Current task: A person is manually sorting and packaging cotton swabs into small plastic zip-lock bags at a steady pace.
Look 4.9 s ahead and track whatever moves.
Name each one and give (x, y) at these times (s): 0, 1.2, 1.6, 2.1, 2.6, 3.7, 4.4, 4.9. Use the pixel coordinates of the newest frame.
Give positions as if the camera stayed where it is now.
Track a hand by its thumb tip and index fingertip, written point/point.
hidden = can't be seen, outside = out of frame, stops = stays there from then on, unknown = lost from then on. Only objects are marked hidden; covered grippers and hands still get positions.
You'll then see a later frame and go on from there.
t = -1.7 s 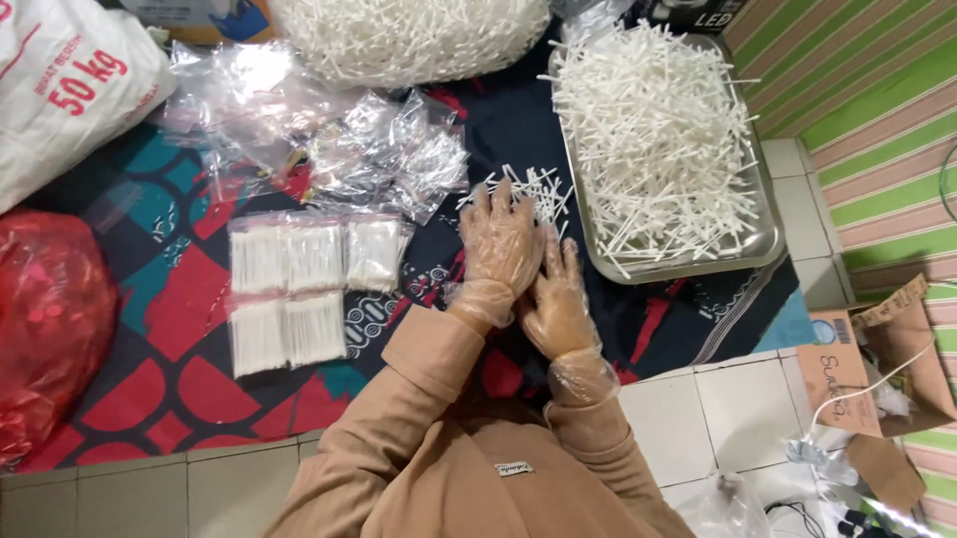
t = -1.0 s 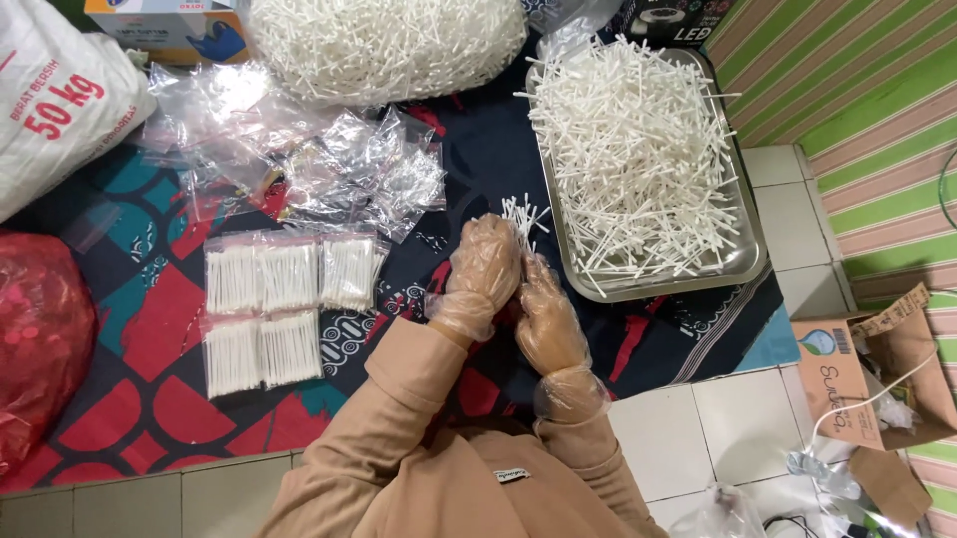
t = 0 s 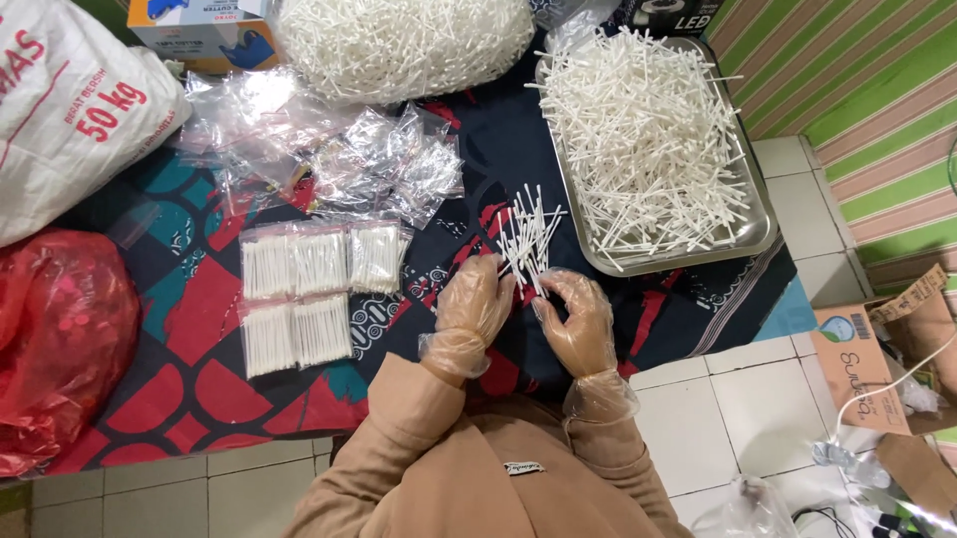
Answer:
white cotton swab: (538, 285) (517, 335) (491, 315) hidden hidden hidden hidden hidden
white cotton swab: hidden hidden hidden hidden hidden hidden (518, 286) (534, 306)
left hand: (512, 279)/(499, 266) (519, 345)/(516, 345) (497, 344)/(482, 358) (526, 307)/(505, 315) (542, 284)/(545, 263) (519, 301)/(505, 299) (502, 299)/(490, 302) (502, 320)/(500, 311)
right hand: (530, 299)/(536, 280) (525, 324)/(532, 317) (487, 323)/(490, 320) (529, 293)/(548, 282) (560, 279)/(564, 285) (524, 302)/(518, 291) (529, 291)/(526, 283) (532, 306)/(526, 314)

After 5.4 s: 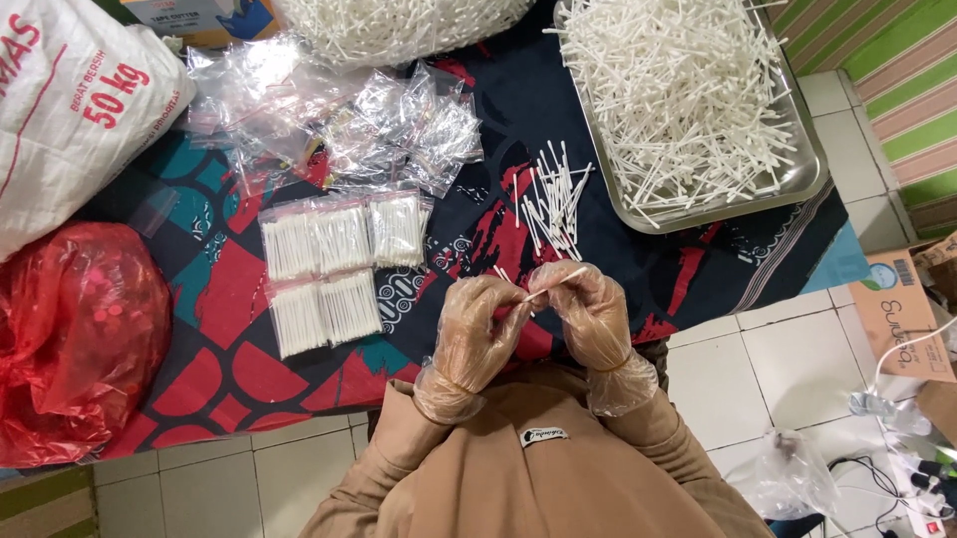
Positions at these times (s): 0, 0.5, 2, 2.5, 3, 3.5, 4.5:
white cotton swab: (552, 285) (514, 290) hidden hidden hidden hidden hidden
left hand: (527, 300)/(530, 299) (504, 301)/(487, 271) (565, 256)/(568, 260) (507, 284)/(499, 276) (513, 280)/(506, 265) (571, 257)/(565, 254) (514, 281)/(495, 260)
right hand: (548, 284)/(545, 283) (536, 286)/(533, 273) (586, 265)/(589, 267) (531, 296)/(530, 275) (530, 302)/(526, 287) (574, 282)/(584, 282) (534, 252)/(548, 248)

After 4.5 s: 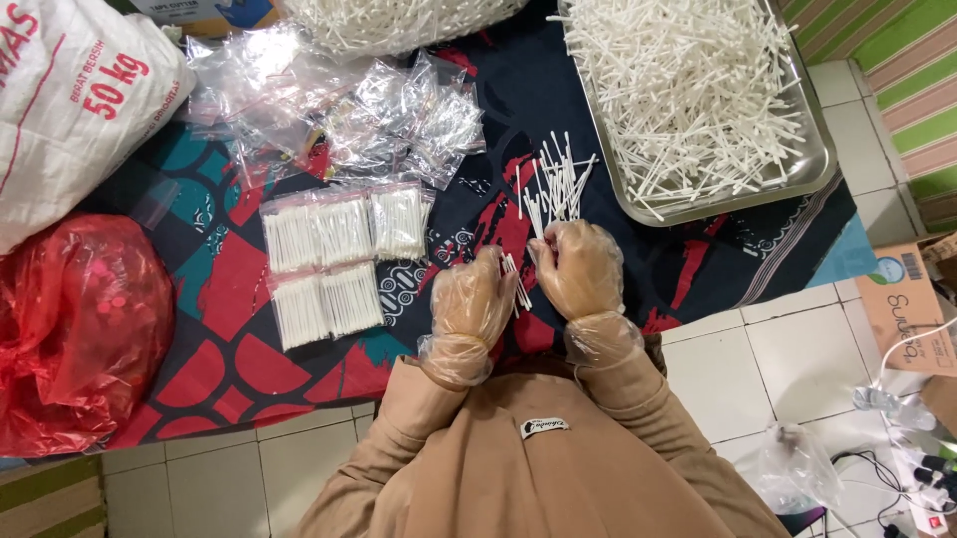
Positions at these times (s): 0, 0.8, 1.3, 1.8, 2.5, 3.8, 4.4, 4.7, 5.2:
left hand: (515, 276)/(495, 255) (527, 255)/(519, 246) (497, 274)/(484, 286) (503, 269)/(484, 282) (498, 272)/(485, 290) (539, 246)/(528, 249) (554, 254)/(554, 250) (534, 260)/(529, 265) (506, 280)/(484, 293)
right hand: (535, 247)/(549, 242) (538, 269)/(535, 269) (543, 252)/(544, 239) (543, 246)/(546, 248) (510, 285)/(508, 285) (540, 251)/(560, 264) (557, 266)/(568, 264) (540, 287)/(539, 277) (544, 251)/(544, 246)

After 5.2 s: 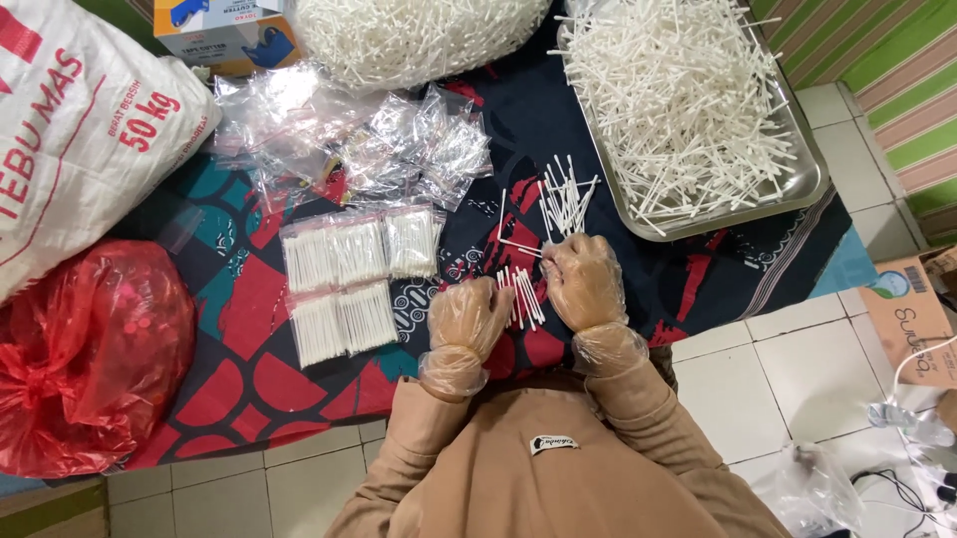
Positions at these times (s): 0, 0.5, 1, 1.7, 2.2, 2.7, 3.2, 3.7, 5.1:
aligned bundle of cotton swabs: (522, 297) (522, 297) (522, 297) (518, 291) (516, 291) (510, 278) (518, 296) stops
left hand: (509, 293)/(488, 306) (520, 283)/(514, 286) (502, 286)/(480, 304) (515, 307)/(491, 272) (524, 332)/(500, 279) (516, 304)/(500, 282) (502, 216)/(489, 223) (537, 240)/(525, 246) (547, 239)/(529, 245)
right hand: (546, 266)/(546, 260) (523, 288)/(528, 285) (526, 261)/(532, 243) (541, 294)/(540, 268) (535, 328)/(530, 293) (529, 309)/(538, 298) (520, 254)/(523, 241) (542, 239)/(539, 226) (562, 251)/(556, 234)

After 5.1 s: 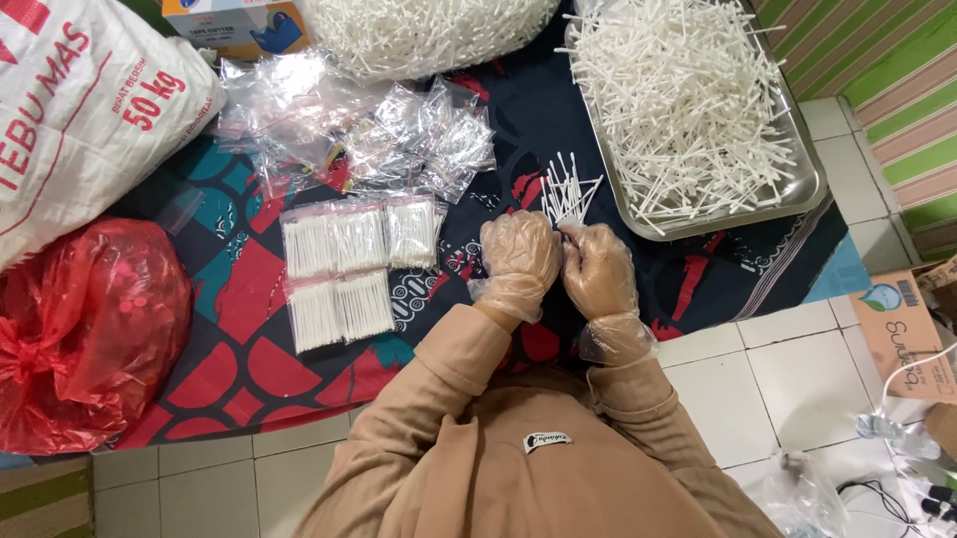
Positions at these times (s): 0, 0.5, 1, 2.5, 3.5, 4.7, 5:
left hand: (552, 238)/(534, 244) (536, 249)/(530, 259) (545, 252)/(537, 260) (530, 246)/(525, 244) (565, 267)/(563, 265) (562, 183)/(563, 176) (570, 187)/(561, 192)
right hand: (567, 250)/(562, 233) (560, 252)/(562, 234) (561, 249)/(566, 232) (543, 274)/(540, 264) (562, 254)/(559, 249) (563, 243)/(592, 209) (572, 241)/(587, 222)

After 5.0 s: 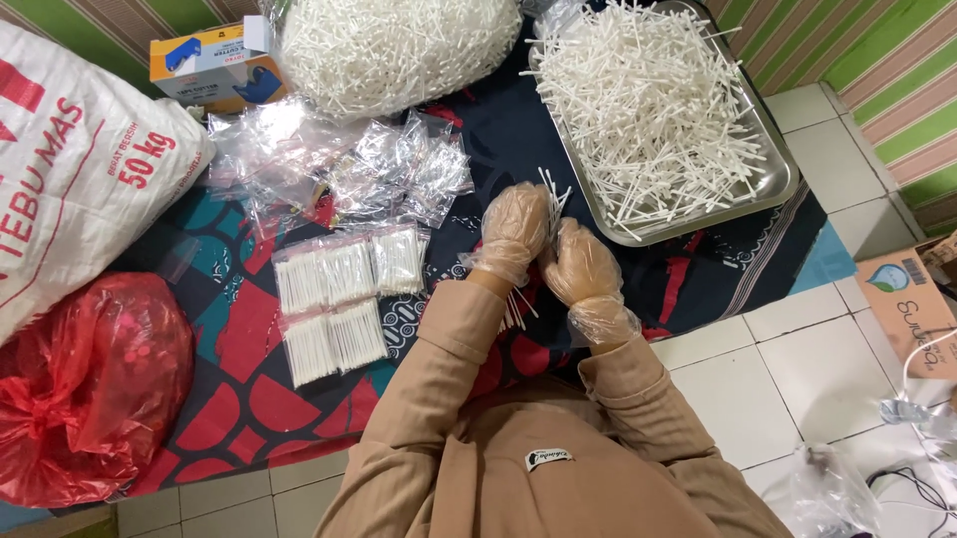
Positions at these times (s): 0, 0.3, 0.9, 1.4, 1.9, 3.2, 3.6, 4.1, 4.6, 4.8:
loose bunch of cotton swabs: (552, 211) (549, 215) (543, 228) stops
white cotton swab: hidden hidden (581, 260) (557, 284) hidden hidden hidden hidden hidden hidden
white cotton swab: hidden hidden hidden hidden (565, 282) (525, 295) (515, 299) hidden hidden hidden
left hand: (547, 204)/(539, 209) (545, 239)/(545, 248) (531, 238)/(532, 247) (551, 274)/(548, 281) (500, 305)/(482, 318) (488, 307)/(473, 288) (503, 320)/(497, 323) (496, 308)/(481, 291) (546, 256)/(539, 259) (546, 255)/(538, 269)
right hand: (553, 256)/(565, 236) (553, 267)/(565, 265) (593, 280)/(596, 295) (558, 296)/(551, 295) (579, 294)/(584, 291) (539, 306)/(540, 299) (524, 307)/(517, 302) (575, 274)/(574, 268) (561, 252)/(570, 261) (567, 257)/(571, 264)

